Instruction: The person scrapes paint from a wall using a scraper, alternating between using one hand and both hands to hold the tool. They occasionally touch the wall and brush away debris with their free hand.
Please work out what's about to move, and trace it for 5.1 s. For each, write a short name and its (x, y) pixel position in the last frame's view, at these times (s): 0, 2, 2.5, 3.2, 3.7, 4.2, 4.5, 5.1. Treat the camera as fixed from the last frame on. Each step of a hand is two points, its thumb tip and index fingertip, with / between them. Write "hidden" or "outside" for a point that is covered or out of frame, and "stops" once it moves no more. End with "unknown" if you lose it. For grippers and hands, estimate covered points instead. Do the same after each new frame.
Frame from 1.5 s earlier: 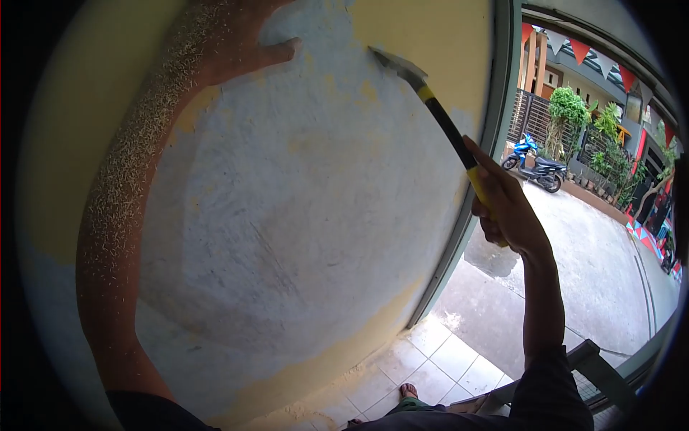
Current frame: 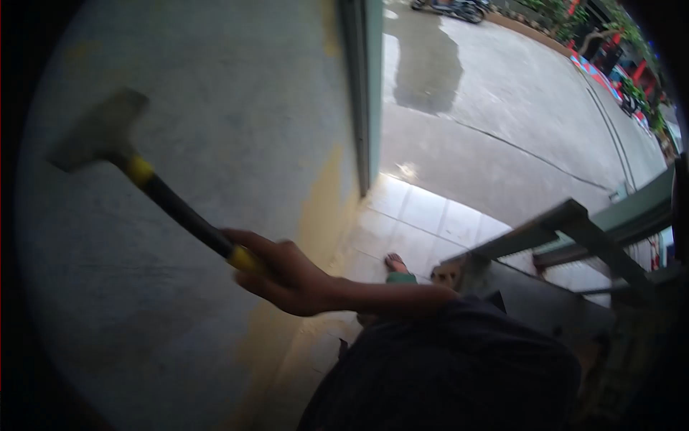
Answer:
paint scraper with black and yellow handle: (157, 191) (248, 136) (224, 181) (196, 155) (202, 144) (188, 148) (214, 115) (211, 68)
right hand: (238, 278)/(224, 227) (310, 186)/(278, 187) (293, 227)/(282, 238) (405, 131)/(346, 186) (346, 225)/(299, 200) (300, 177)/(269, 169) (380, 181)/(324, 176) (325, 99)/(279, 92)

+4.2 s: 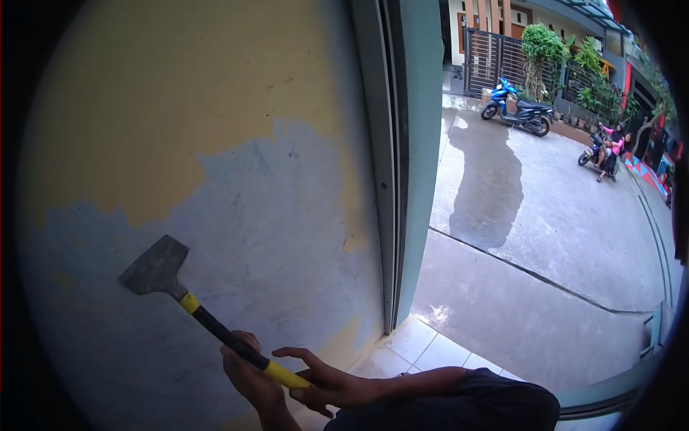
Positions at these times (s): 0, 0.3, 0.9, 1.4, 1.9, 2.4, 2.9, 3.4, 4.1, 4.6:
paint scraper with black and yellow handle: (207, 320) (225, 335) (221, 294) (262, 274) (276, 271) (260, 259) (256, 263) (267, 258) (241, 239) (239, 253)
left hand: (213, 352)/(249, 354) (186, 420)/(174, 390) (120, 400)/(83, 381) (199, 368)/(129, 364) (203, 373)/(130, 372) unknown
right hand: (304, 388)/(281, 358) (366, 430)/(319, 411) (324, 390)/(291, 339) (341, 357)/(312, 317) (360, 361)/(326, 318) (341, 361)/(314, 312) (334, 363)/(308, 321) (345, 362)/(317, 314) (342, 369)/(308, 314) (346, 391)/(314, 330)

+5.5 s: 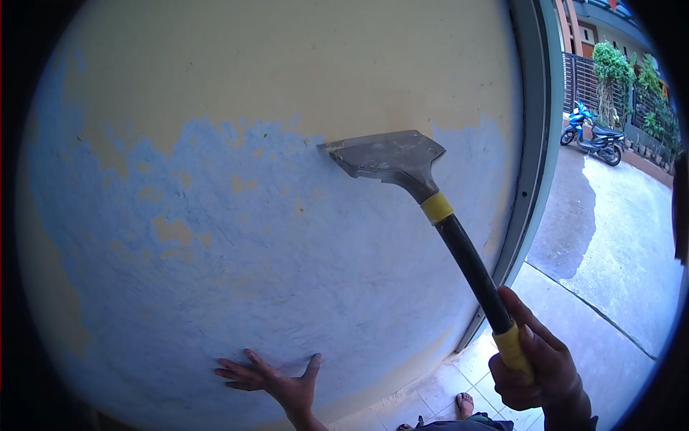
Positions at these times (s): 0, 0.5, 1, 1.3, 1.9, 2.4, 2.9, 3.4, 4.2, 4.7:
paint scraper with black and yellow handle: (450, 233) (450, 228) (448, 228) (448, 226) (573, 191) (435, 284) (399, 294) (394, 296) (392, 299) (379, 283)
right hand: (532, 323)/(498, 295) (528, 323)/(496, 290) (527, 323)/(495, 288) (526, 309)/(492, 282) (558, 336)/(560, 275) (463, 361)/(472, 329) (437, 387)/(437, 344) (446, 377)/(440, 337) (444, 395)/(439, 351) (432, 389)/(427, 343)

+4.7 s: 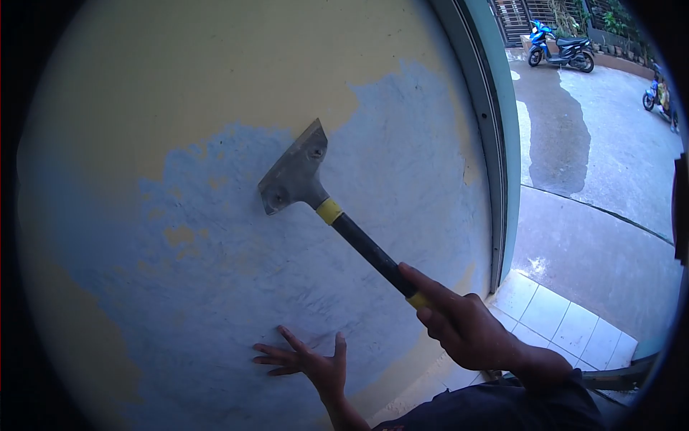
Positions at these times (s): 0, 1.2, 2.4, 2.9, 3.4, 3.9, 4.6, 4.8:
paint scraper with black and yellow handle: (344, 226) (357, 237) (333, 214) (326, 208) (322, 218) (316, 226) (319, 223) (306, 210)
right hand: (425, 312)/(409, 270) (437, 322)/(421, 280) (422, 308)/(406, 259) (420, 309)/(403, 257) (410, 317)/(392, 263) (404, 320)/(387, 267) (401, 317)/(388, 259) (393, 314)/(381, 254)

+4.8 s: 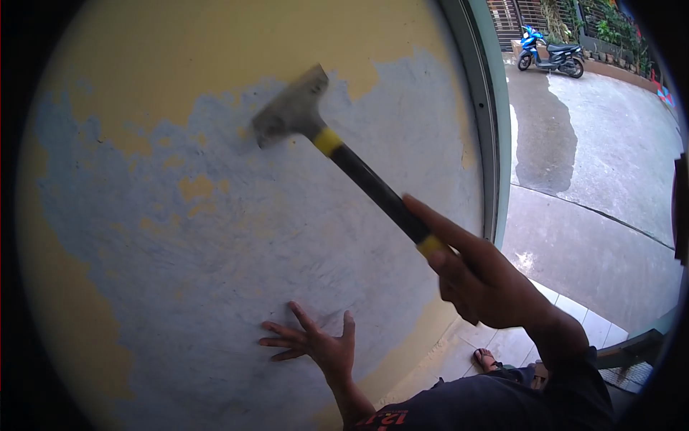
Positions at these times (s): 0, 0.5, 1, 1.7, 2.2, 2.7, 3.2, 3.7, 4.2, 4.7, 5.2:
paint scraper with black and yellow handle: (344, 159) (334, 170) (316, 172) (300, 178) (294, 182) (288, 183) (288, 198) (277, 202) (258, 198) (226, 164) (509, 182)
right hand: (434, 256)/(413, 206) (425, 267)/(404, 215) (413, 273)/(392, 220) (398, 278)/(377, 221) (390, 279)/(371, 218) (382, 283)/(361, 225) (388, 292)/(367, 235) (387, 301)/(364, 236) (363, 308)/(345, 241) (348, 282)/(325, 207) (495, 287)/(489, 265)

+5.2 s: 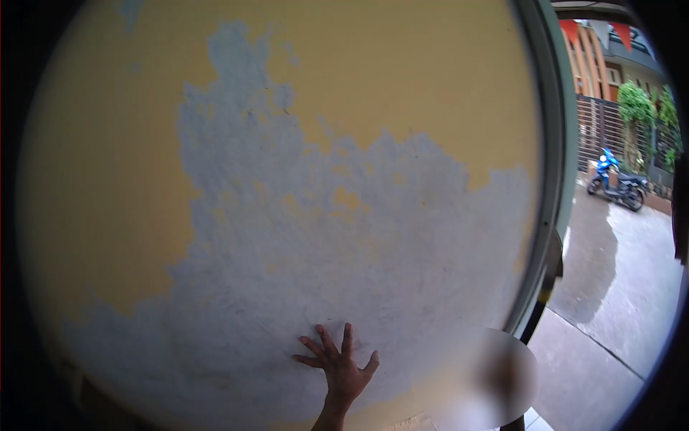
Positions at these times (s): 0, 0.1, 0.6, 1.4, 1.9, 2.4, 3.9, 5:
paint scraper with black and yellow handle: (546, 291) (549, 287) (470, 230) (482, 232) (492, 217) (502, 206) (494, 84) (493, 220)
left hand: (373, 354)/(342, 325) (373, 361)/(342, 335) (378, 308)/(389, 278) (473, 244)/(482, 225) (486, 224)/(490, 209) (502, 206)/(496, 192) (478, 85)/(472, 64) (519, 210)/(482, 206)
right hand: (505, 367)/(506, 351) (517, 353)/(523, 334) (506, 296)/(467, 294) (515, 282)/(502, 294) (527, 261)/(521, 280) (540, 248)/(538, 264) (540, 119)/(537, 126) (532, 262)/(522, 283)

